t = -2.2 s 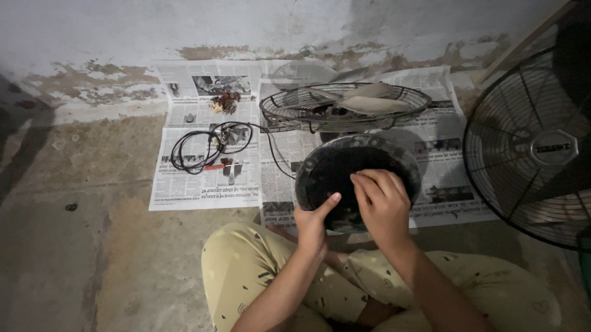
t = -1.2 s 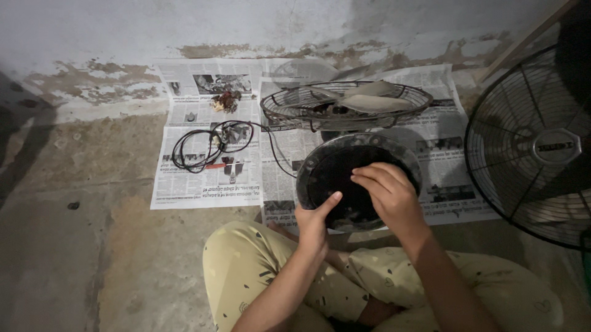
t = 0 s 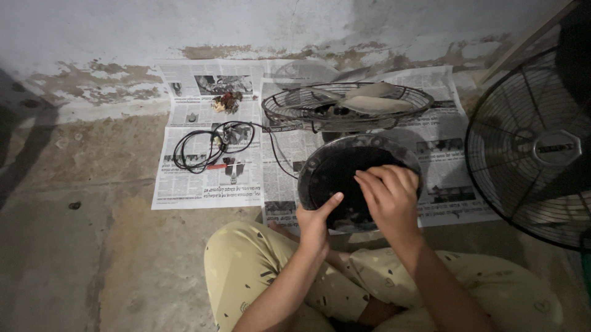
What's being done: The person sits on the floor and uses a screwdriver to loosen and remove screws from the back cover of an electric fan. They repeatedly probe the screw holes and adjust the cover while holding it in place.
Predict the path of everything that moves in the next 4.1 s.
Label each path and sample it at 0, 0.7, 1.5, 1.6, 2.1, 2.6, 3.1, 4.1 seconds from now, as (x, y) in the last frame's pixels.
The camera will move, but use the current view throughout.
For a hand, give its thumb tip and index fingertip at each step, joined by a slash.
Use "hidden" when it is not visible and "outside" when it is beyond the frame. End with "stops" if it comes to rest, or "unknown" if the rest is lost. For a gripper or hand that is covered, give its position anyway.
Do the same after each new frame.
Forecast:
left hand: (339, 195)/(328, 184) (339, 195)/(328, 183) (338, 192)/(298, 176) (343, 192)/(285, 174) (354, 202)/(322, 167) stops

